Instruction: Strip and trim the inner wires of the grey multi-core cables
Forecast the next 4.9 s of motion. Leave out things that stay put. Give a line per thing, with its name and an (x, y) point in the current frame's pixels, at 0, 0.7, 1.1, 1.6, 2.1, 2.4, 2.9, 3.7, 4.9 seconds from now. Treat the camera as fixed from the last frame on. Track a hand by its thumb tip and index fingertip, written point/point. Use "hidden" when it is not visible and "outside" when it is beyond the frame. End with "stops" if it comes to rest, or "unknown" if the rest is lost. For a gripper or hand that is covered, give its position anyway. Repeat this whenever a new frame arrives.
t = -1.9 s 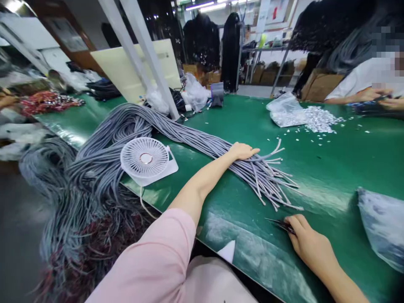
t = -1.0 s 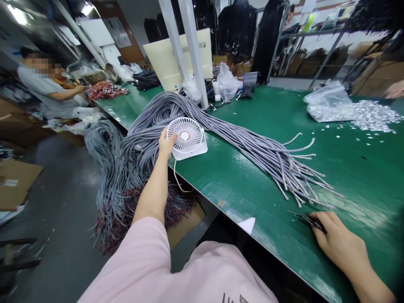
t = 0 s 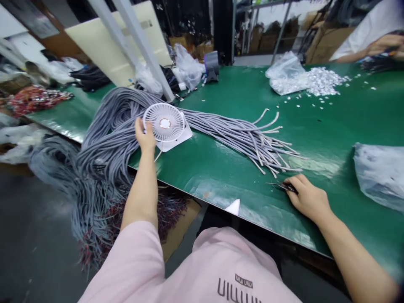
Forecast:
black thread snips: (285, 186) (323, 201) (359, 193) (332, 182) stops
large bundle of grey cables: (205, 123) (195, 118) (201, 119) (206, 120) (195, 118) (195, 118) (195, 118) (195, 118) (206, 119)
thin metal pick: hidden hidden (315, 192) (315, 192) (292, 190) (300, 177) (321, 170) hidden hidden
left hand: (146, 120)/(138, 117) (249, 141)/(251, 124) (250, 136)/(250, 128) (248, 137)/(249, 128) (239, 137)/(238, 137) (240, 153)/(240, 150) (247, 159)/(248, 157) (241, 158)/(240, 149) (251, 156)/(251, 154)
right hand: (285, 185)/(283, 182) (317, 201)/(312, 197) (334, 191)/(334, 185) (324, 182)/(315, 173) (302, 194)/(295, 192) (307, 190)/(295, 179) (328, 174)/(322, 174) (251, 127)/(251, 123) (342, 155)/(334, 157)

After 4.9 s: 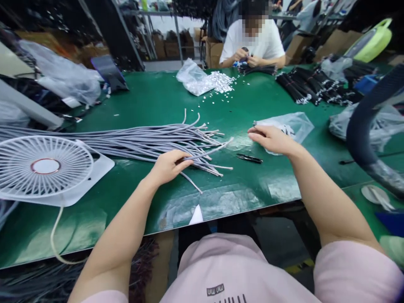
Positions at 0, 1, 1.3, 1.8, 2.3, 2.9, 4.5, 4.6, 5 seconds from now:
small bunch of grey cables: (142, 157) (163, 161) (159, 161) (158, 161) (160, 162) (158, 162) (220, 163) (192, 169) (161, 162)
left hand: (192, 161)/(192, 159) (220, 169)/(223, 170) stops
right hand: (249, 135)/(246, 137) (241, 173)/(232, 166) (239, 173)/(230, 166) (241, 173)/(232, 167) (230, 180)/(222, 181) (235, 174)/(227, 170) (226, 170)/(230, 174) (227, 171)/(229, 177) (234, 173)/(228, 174)

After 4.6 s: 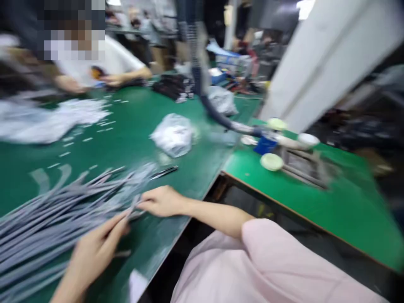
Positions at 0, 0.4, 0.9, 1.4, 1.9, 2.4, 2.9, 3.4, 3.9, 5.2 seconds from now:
small bunch of grey cables: (54, 269) outside outside outside outside outside outside outside outside outside
thin metal pick: hidden (134, 207) (131, 208) (130, 210) (131, 216) (126, 216) (129, 213) (132, 210) (134, 208) (113, 256)
left hand: (129, 219)/(136, 215) (116, 220)/(126, 212) (115, 222)/(123, 213) (121, 222)/(129, 213) (110, 221)/(118, 222) (111, 221)/(116, 222) (116, 225)/(126, 225) (115, 222)/(126, 225) (110, 222)/(121, 223) (124, 220)/(126, 220)
right hand: (132, 214)/(140, 216) (141, 208)/(138, 213) (138, 208)/(135, 214) (134, 210)/(132, 216) (137, 214)/(136, 219) (131, 214)/(132, 221) (123, 217)/(129, 223) (128, 216)/(134, 222) (142, 209)/(145, 215) (117, 242)/(119, 250)

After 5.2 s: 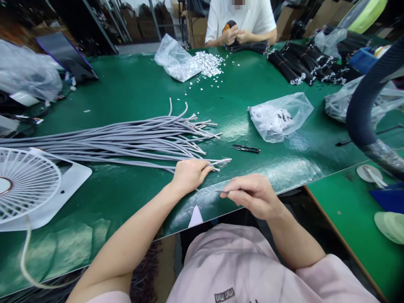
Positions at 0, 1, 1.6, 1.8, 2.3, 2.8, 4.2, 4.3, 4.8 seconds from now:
thin metal pick: (219, 192) (218, 167) (222, 170) (224, 170) (216, 166) hidden (221, 189) (228, 178) (233, 168)
left hand: (212, 167)/(209, 167) (212, 168)/(211, 168) (210, 166)/(208, 164) (210, 165)/(209, 163) (209, 164)/(208, 161) (211, 166)/(211, 164) (210, 162)/(210, 164) (210, 166)/(210, 162) (210, 168)/(214, 156)
right hand: (227, 185)/(221, 190) (222, 167)/(221, 174) (239, 162)/(235, 167) (229, 175)/(226, 180) (221, 171)/(218, 176) (220, 166)/(217, 171) (229, 188)/(222, 190) (238, 181)/(230, 181) (246, 174)/(236, 168)

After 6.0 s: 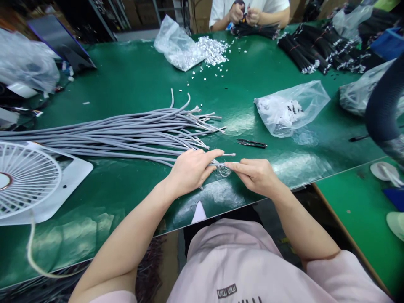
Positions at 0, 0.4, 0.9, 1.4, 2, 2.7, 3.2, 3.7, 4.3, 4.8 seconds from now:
small bunch of grey cables: (142, 156) (141, 156) (139, 158) (138, 157) (139, 158) (142, 159) (139, 162) (136, 161) (131, 162) (130, 162)
thin metal pick: (223, 164) (222, 165) hidden hidden hidden (221, 144) (215, 148) (254, 156) (236, 150) (216, 144)
left hand: (215, 166)/(221, 153) (214, 166)/(218, 152) (213, 165)/(217, 149) (213, 164)/(213, 153) (216, 163)/(222, 160) (222, 166)/(222, 165) (221, 168)/(221, 167) (216, 163)/(215, 162) (213, 166)/(214, 164) (206, 156)/(207, 154)
right hand: (236, 169)/(224, 164) (233, 169)/(222, 165) (231, 168)/(222, 165) (227, 161)/(219, 154) (230, 160)/(223, 152) (227, 150)/(222, 145) (222, 156)/(215, 148) (239, 142)/(233, 145) (221, 150)/(212, 159) (207, 158)/(213, 159)

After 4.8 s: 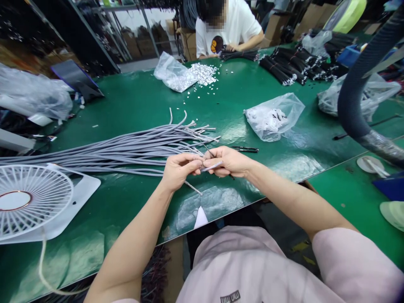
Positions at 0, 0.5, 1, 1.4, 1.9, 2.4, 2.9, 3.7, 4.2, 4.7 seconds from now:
small bunch of grey cables: (139, 171) (144, 172) (141, 171) (141, 171) (141, 171) (141, 171) (143, 170) (142, 170) (144, 171) (158, 168)
thin metal pick: (209, 151) (224, 167) (227, 157) (230, 150) (214, 166) (214, 166) (213, 168) hidden hidden hidden
left hand: (202, 162)/(203, 160) (201, 154)/(200, 157) (205, 161)/(207, 158) (208, 167)/(212, 168) (208, 170)/(212, 170) (208, 170)/(212, 171) (209, 171)/(213, 171) (210, 173)/(215, 173) (214, 172)/(216, 171) (216, 165)/(215, 167)
right hand: (203, 164)/(208, 164) (209, 169)/(207, 169) (215, 164)/(212, 164) (241, 159)/(231, 152) (229, 169)/(217, 167) (227, 169)/(215, 167) (226, 170)/(215, 169) (220, 171)/(213, 171) (223, 172)/(218, 171) (227, 177)/(219, 177)

